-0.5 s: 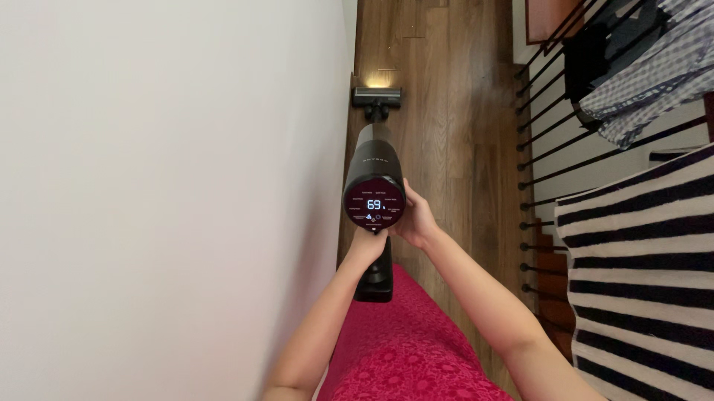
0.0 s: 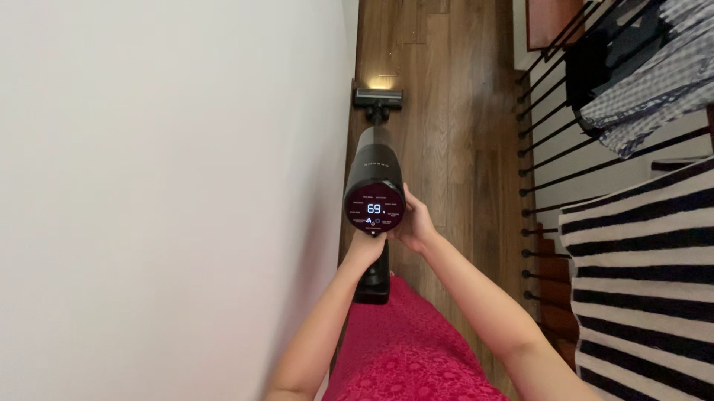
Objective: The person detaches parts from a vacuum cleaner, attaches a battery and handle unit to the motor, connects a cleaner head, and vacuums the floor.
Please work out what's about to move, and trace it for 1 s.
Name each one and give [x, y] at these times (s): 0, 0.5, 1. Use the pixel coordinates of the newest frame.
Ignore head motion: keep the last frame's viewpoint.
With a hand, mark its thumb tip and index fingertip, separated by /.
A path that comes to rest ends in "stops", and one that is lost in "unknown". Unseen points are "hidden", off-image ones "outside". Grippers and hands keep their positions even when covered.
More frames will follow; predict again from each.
left hand: [383, 227]/[385, 213] [385, 224]/[386, 213] [394, 216]/[394, 205]
right hand: [406, 184]/[379, 189] [407, 181]/[379, 188] [415, 172]/[388, 178]

